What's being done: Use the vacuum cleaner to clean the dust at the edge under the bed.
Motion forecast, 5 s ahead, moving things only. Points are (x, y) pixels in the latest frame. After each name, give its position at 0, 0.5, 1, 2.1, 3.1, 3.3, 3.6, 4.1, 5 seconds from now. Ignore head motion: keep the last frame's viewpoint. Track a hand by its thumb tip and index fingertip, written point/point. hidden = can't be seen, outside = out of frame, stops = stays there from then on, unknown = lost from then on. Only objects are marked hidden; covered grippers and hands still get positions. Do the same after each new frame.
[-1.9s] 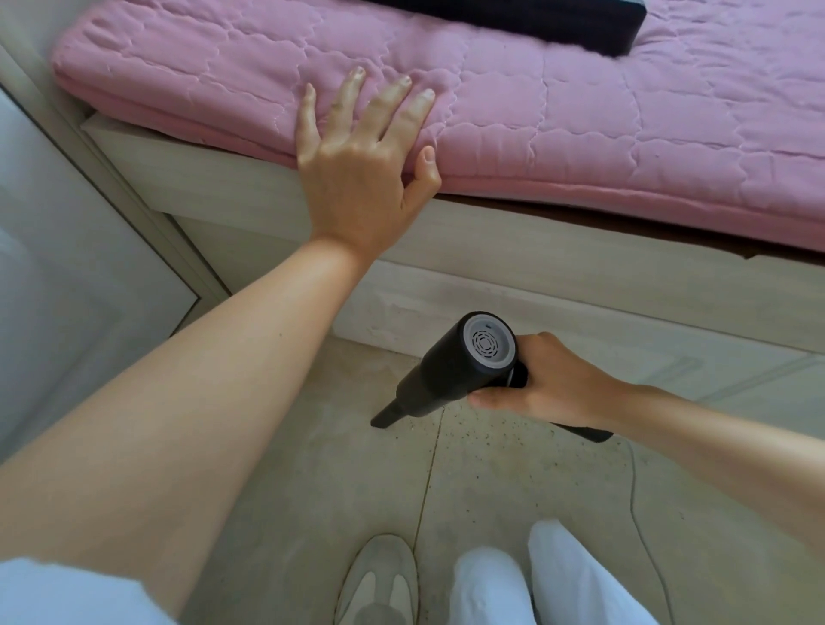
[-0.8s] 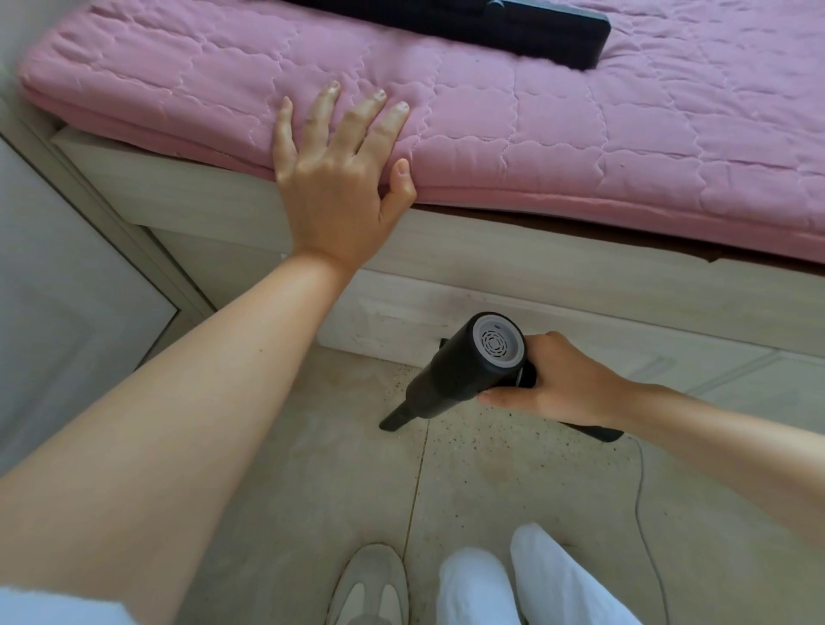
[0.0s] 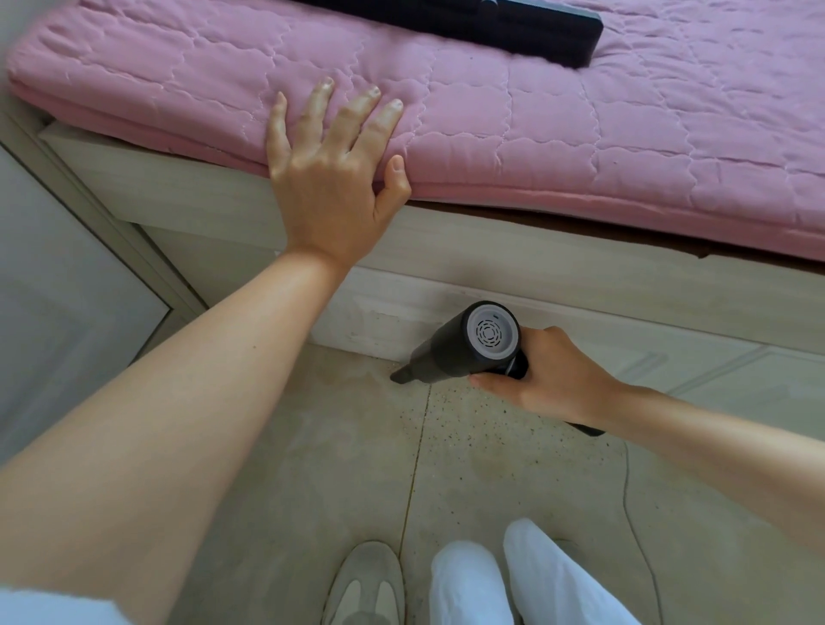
black handheld vacuum cleaner: (462, 345) (434, 355) (463, 366) (422, 388) (480, 377) (500, 376) (509, 372) (504, 375) (506, 407)
left hand: (382, 146)/(383, 99) (383, 145)/(382, 100) (381, 145)/(381, 100) (385, 145)/(382, 101) (474, 156)/(474, 104) (515, 164)/(512, 112) (512, 171)/(508, 119) stops
right hand: (470, 375)/(472, 344) (445, 387)/(444, 349) (474, 400)/(477, 373) (435, 413)/(440, 377) (491, 409)/(484, 361) (512, 412)/(503, 363) (522, 408)/(519, 370) (514, 411)/(521, 379) (519, 441)/(522, 418)

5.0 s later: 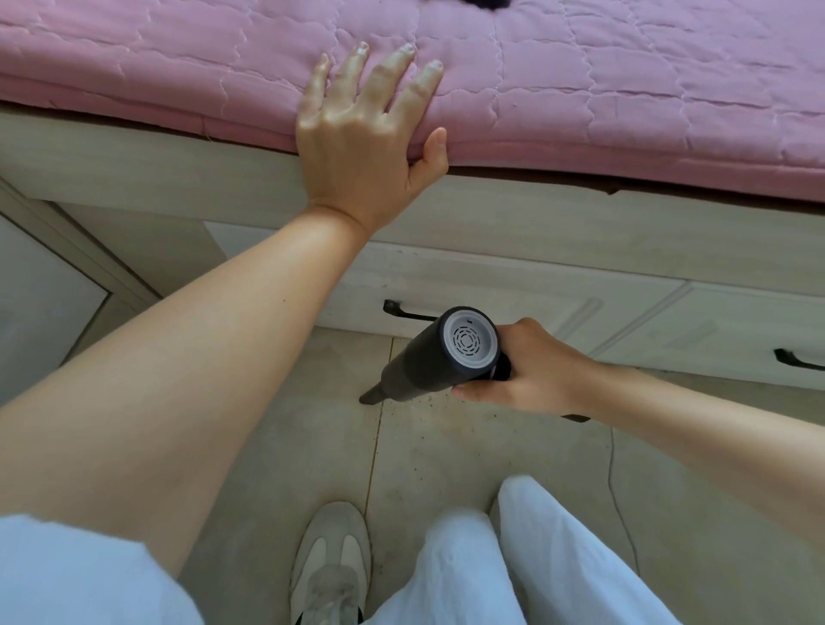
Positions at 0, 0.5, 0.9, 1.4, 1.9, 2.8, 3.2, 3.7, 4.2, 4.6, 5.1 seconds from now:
black handheld vacuum cleaner: (438, 357) (446, 363) (450, 374) (449, 405) (445, 443) (413, 438) (390, 424) (366, 449) (370, 417) (448, 395) (462, 369)
right hand: (453, 388)/(453, 365) (464, 392)/(461, 369) (472, 404)/(469, 383) (470, 432)/(474, 415) (473, 466)/(476, 444) (439, 460)/(434, 436) (410, 450)/(402, 421) (390, 472)/(384, 441) (385, 443)/(379, 413) (472, 420)/(478, 403) (488, 397)/(477, 376)

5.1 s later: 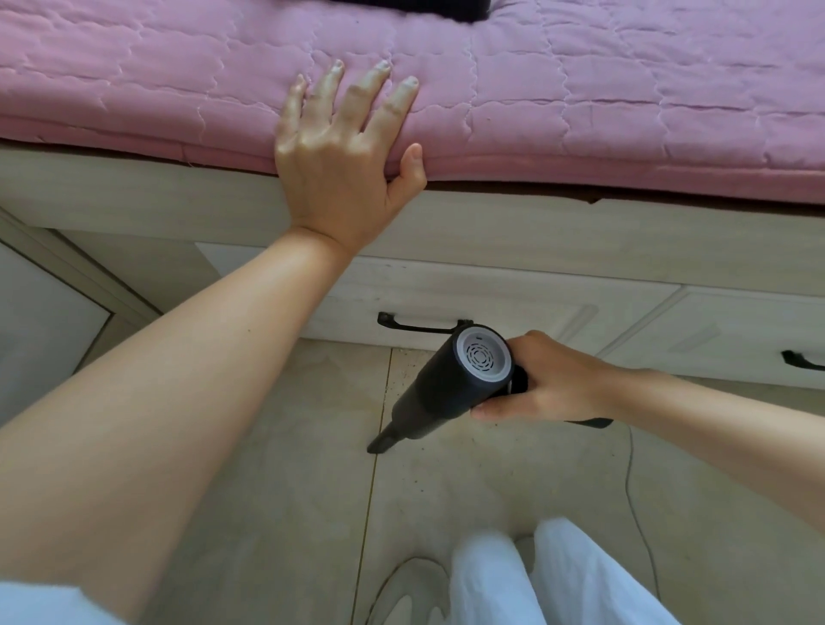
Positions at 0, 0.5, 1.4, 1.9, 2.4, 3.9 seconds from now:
black handheld vacuum cleaner: (450, 383) (455, 371) (463, 352) (459, 363) (463, 357) (481, 351)
left hand: (401, 130)/(397, 73) (401, 130)/(397, 71) (448, 131)/(439, 67) stops
right hand: (475, 412)/(467, 389) (474, 397)/(473, 378) (477, 385)/(477, 352) (471, 388)/(473, 351) (470, 385)/(470, 342) (496, 381)/(497, 345)

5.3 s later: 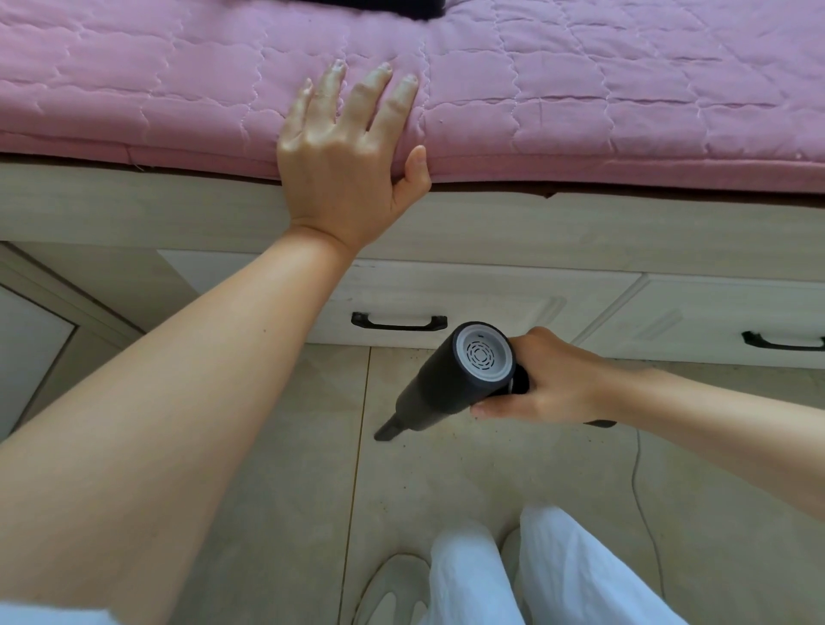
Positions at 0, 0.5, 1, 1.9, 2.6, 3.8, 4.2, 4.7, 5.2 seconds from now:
black handheld vacuum cleaner: (454, 378) (447, 419) (467, 386) (482, 350) (487, 348) (493, 328) (490, 344) (498, 342) (527, 331)
left hand: (406, 131)/(393, 69) (404, 131)/(392, 69) (399, 134)/(389, 71) (464, 137)/(454, 80) (464, 133)/(454, 77) stops
right hand: (474, 407)/(474, 388) (470, 443)/(474, 425) (490, 413)/(487, 388) (500, 378)/(501, 359) (505, 375)/(505, 356) (503, 358)/(508, 326) (496, 372)/(496, 330) (505, 371)/(507, 331) (538, 364)/(545, 340)

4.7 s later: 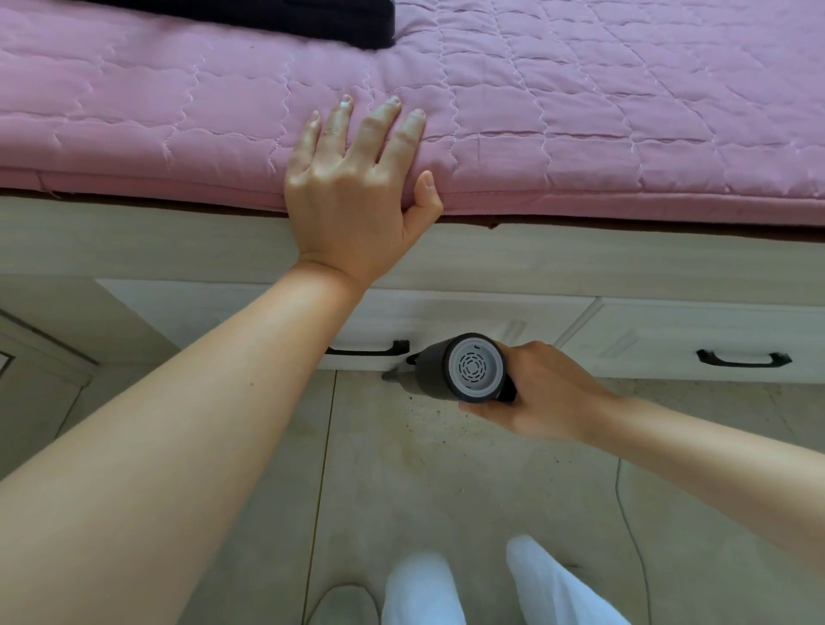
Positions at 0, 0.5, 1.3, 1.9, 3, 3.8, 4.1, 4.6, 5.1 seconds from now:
black handheld vacuum cleaner: (454, 370) (483, 358) (504, 369) (499, 385) (486, 441) (485, 417) (455, 414) (523, 392) (566, 383)
left hand: (408, 161)/(398, 107) (407, 158)/(400, 104) (400, 165)/(398, 107) (402, 163)/(398, 107) (403, 162)/(398, 105) (404, 161)/(397, 106) (405, 162)/(398, 107) (399, 161)/(397, 107) (531, 163)/(520, 108)
right hand: (460, 400)/(464, 357) (493, 392)/(500, 367) (516, 401)/(520, 385) (516, 418)/(516, 396) (513, 469)/(502, 444) (512, 445)/(518, 413) (478, 440)/(483, 406) (546, 422)/(537, 387) (584, 414)/(570, 371)

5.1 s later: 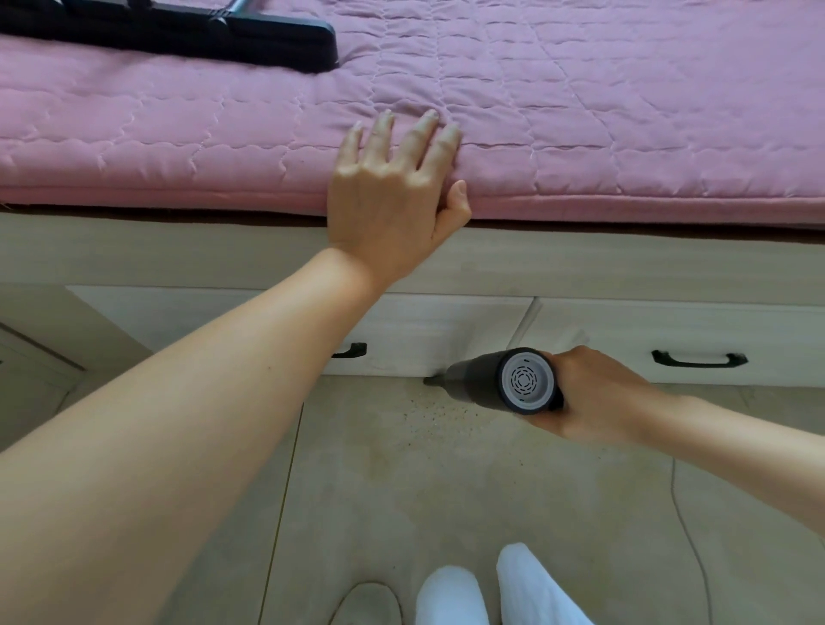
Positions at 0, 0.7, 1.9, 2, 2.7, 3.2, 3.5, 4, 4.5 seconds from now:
black handheld vacuum cleaner: (503, 380) (500, 355) (488, 384) (485, 386) (472, 414) (477, 442) (466, 448) (488, 414) (514, 411)
left hand: (445, 172)/(436, 122) (454, 185)/(440, 130) stops
right hand: (516, 409)/(509, 369) (505, 385)/(513, 368) (492, 419)/(499, 395) (492, 421)/(499, 399) (487, 446)/(493, 424) (492, 476)/(484, 445) (484, 483)/(473, 455) (504, 449)/(505, 425) (533, 446)/(532, 424)

